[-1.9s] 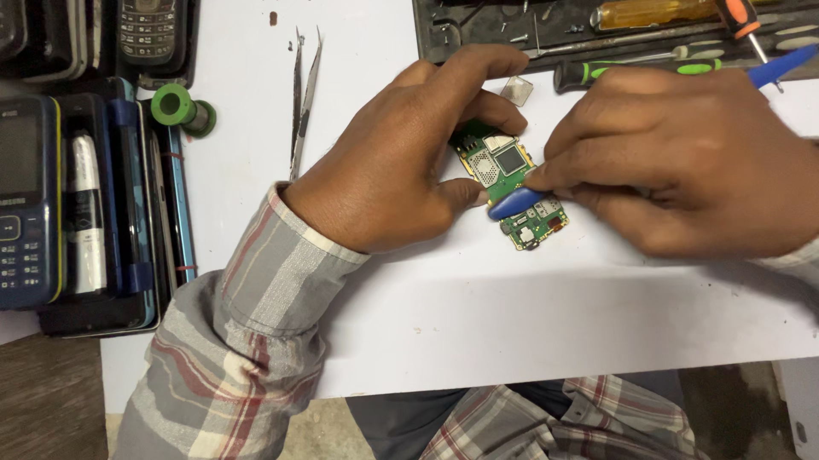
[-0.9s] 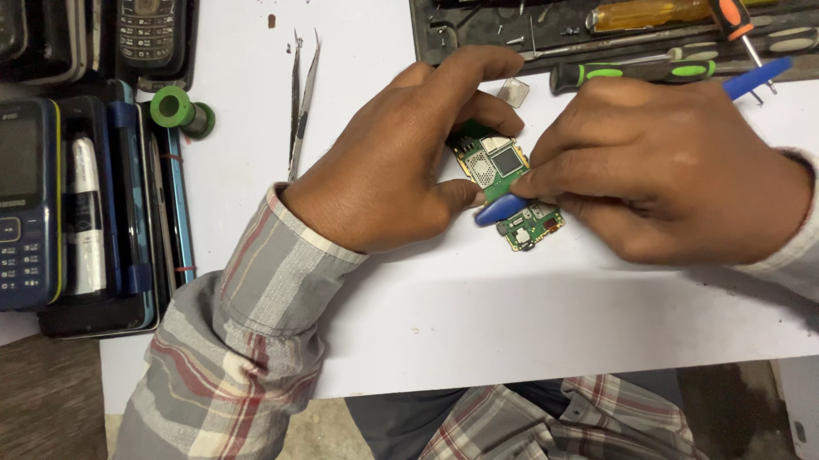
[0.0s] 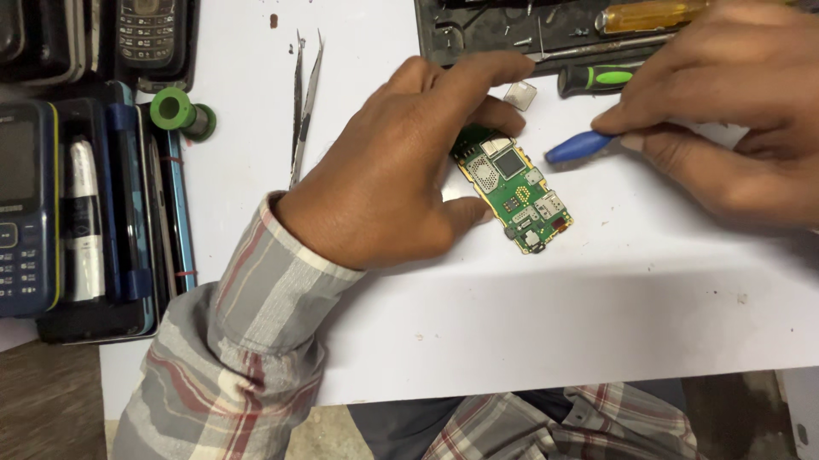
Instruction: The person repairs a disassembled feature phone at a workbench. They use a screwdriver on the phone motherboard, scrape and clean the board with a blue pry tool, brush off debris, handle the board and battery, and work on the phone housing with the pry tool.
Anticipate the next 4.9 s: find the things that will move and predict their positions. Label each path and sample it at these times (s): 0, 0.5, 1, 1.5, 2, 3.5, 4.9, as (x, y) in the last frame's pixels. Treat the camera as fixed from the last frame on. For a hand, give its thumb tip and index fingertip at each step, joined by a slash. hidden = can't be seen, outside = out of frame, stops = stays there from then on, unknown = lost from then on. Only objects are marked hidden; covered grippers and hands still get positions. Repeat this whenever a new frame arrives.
blue toothbrush: (627, 128) (627, 123) (656, 130) (658, 130) (659, 132) (661, 125) (667, 117)
green phone circuit board: (512, 187) (489, 193) (478, 182) stops
left hand: (475, 207)/(520, 66) (494, 241)/(514, 104) (485, 221)/(486, 156) stops
right hand: (635, 141)/(610, 122) (637, 137)/(617, 113) (605, 163)/(582, 149) (591, 167)/(563, 151) (609, 171)/(582, 150) (584, 156)/(562, 142) (609, 143)/(589, 121)

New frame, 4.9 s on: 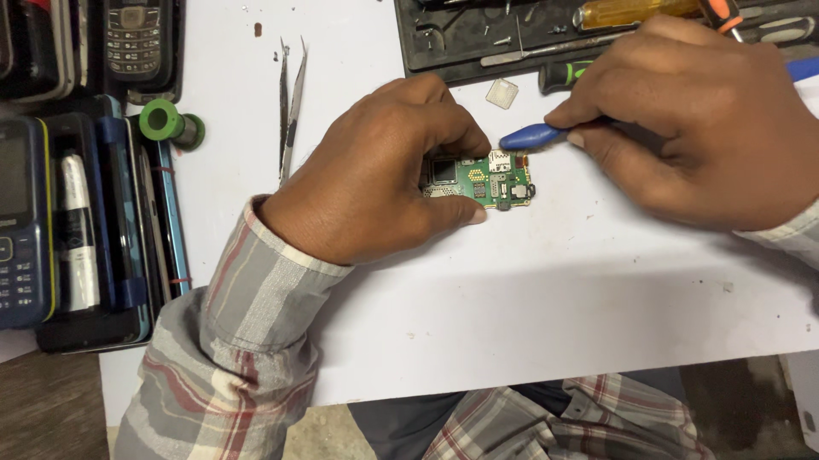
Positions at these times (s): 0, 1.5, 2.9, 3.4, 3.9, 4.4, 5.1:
blue toothbrush: (653, 109) (638, 143) (646, 140) (648, 135) (622, 141) (637, 141) (651, 93)
green phone circuit board: (465, 179) (466, 163) (459, 163) (457, 163) (456, 164) (455, 163) (456, 150)
left hand: (473, 215)/(472, 155) (481, 202)/(466, 138) (479, 210)/(466, 138) (477, 211)/(464, 139) (476, 210)/(462, 137) (475, 213)/(462, 138) (467, 166)/(457, 135)
right hand: (597, 136)/(576, 116) (598, 169)/(591, 155) (573, 172)/(567, 154) (583, 170)/(571, 151) (599, 167)/(588, 153) (556, 177)/(548, 156) (610, 126)/(611, 102)

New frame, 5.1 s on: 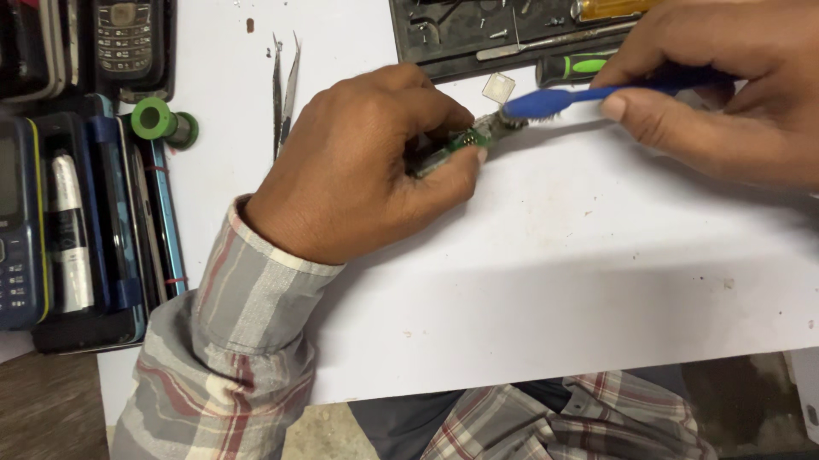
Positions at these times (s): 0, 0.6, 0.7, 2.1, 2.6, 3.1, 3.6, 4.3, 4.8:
blue toothbrush: (653, 86) (657, 81) (643, 89) (680, 48) outside (643, 68) (598, 128) (567, 129) (561, 136)
green phone circuit board: (454, 146) (474, 125) (476, 120) (465, 101) (434, 56) (457, 101) (465, 115) (464, 119) (454, 116)
left hand: (465, 162)/(455, 131) (490, 145)/(463, 136) (494, 140)/(462, 137) (474, 117)/(453, 111) (407, 19)/(486, 62) (497, 121)/(462, 43) (501, 132)/(470, 43) (502, 130)/outside (489, 127)/(438, 3)
right hand: (610, 120)/(611, 96) (607, 108)/(610, 77) (594, 111)/(594, 81) (627, 78)/(625, 53) outside (643, 86)/(651, 24) (598, 144)/(600, 116) (569, 142)/(574, 125) (567, 154)/(569, 134)

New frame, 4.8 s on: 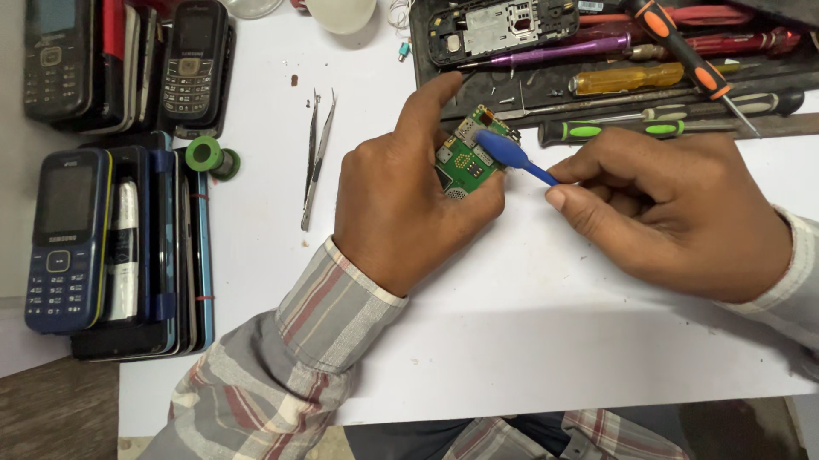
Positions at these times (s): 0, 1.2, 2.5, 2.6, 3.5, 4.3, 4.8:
blue toothbrush: (561, 187) (537, 90) stops
green phone circuit board: (463, 164) (508, 197) (563, 163) (564, 163) (564, 167) (531, 174) (526, 169)
left hand: (494, 175)/(454, 69) (531, 228)/(532, 145) (535, 191)/(542, 169) (534, 189)/(544, 171) (527, 194)/(535, 171) (542, 235)/(527, 149) (545, 239)/(536, 132)
right hand: (566, 203)/(568, 185) (573, 178)/(548, 157) (581, 169)/(580, 148) (580, 170)/(577, 151) (586, 170)/(578, 148) (619, 129)/(594, 105) (579, 202)/(557, 205)

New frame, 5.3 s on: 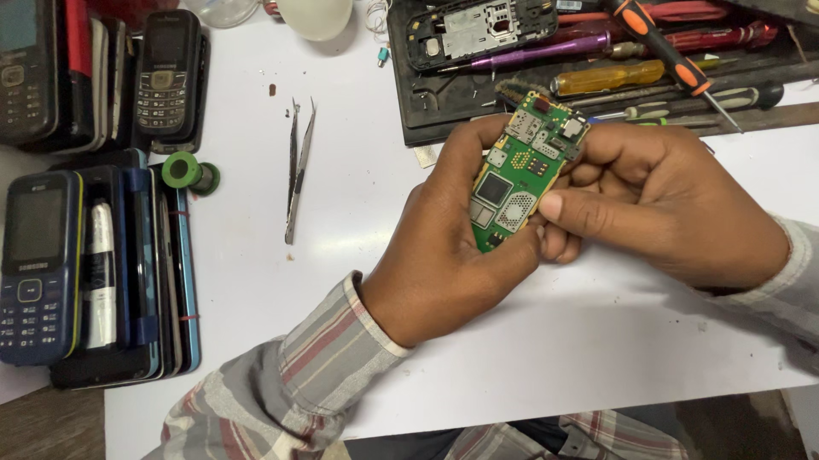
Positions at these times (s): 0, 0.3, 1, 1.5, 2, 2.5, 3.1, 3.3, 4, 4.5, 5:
green phone circuit board: (518, 174) (519, 174) (518, 170) (547, 170) (545, 177) (539, 186) (551, 184) (559, 182) (549, 203) (513, 150) (512, 143)
left hand: (539, 226)/(517, 131) (544, 232)/(529, 129) (542, 224)/(516, 110) (505, 189)/(520, 149) (513, 196)/(518, 155) (512, 208)/(509, 153) (501, 198)/(506, 122) (516, 187)/(512, 109) (521, 208)/(519, 107) (488, 160)/(466, 89) (521, 196)/(475, 69)
right hand: (561, 206)/(543, 205) (558, 207)/(541, 204) (569, 177)/(549, 191) (583, 135)/(555, 165) (573, 153)/(533, 151) (569, 164)/(522, 157) (578, 148)/(544, 175) (595, 141)/(538, 179) (579, 160)/(555, 223) (555, 217)/(523, 166) (552, 210)/(520, 156)

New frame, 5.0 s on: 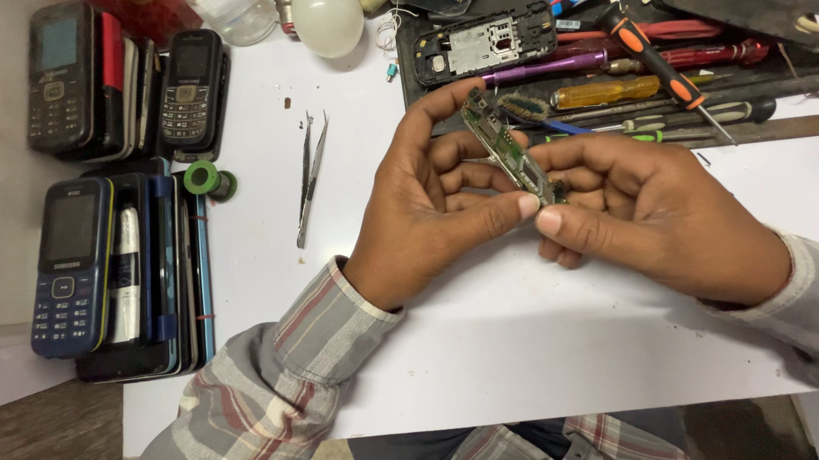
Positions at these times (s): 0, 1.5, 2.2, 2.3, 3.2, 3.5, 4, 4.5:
blue toothbrush: (580, 132) (580, 132) (580, 132) (580, 132) (580, 132) (580, 132) (580, 132) (630, 146)
green phone circuit board: (514, 153) (513, 155) (533, 132) (541, 132) (513, 233) stops
phone display with perforated metal frame: (499, 161) (496, 150) (483, 153) (466, 139) (415, 107) (425, 111) (413, 133) (344, 133)
left hand: (523, 205)/(479, 83) (519, 184)/(478, 97) (479, 158)/(463, 85) (455, 144)/(445, 82) (376, 99)/(409, 74) (379, 95)/(423, 65) (442, 154)/(424, 103) (353, 159)/(331, 99)
right hand: (554, 219)/(523, 166) (560, 217)/(531, 170) (585, 182)/(545, 170) (592, 167)/(544, 167) (546, 231)/(521, 213) (556, 222)/(542, 202) (585, 165)/(591, 134) (590, 144)/(599, 121)

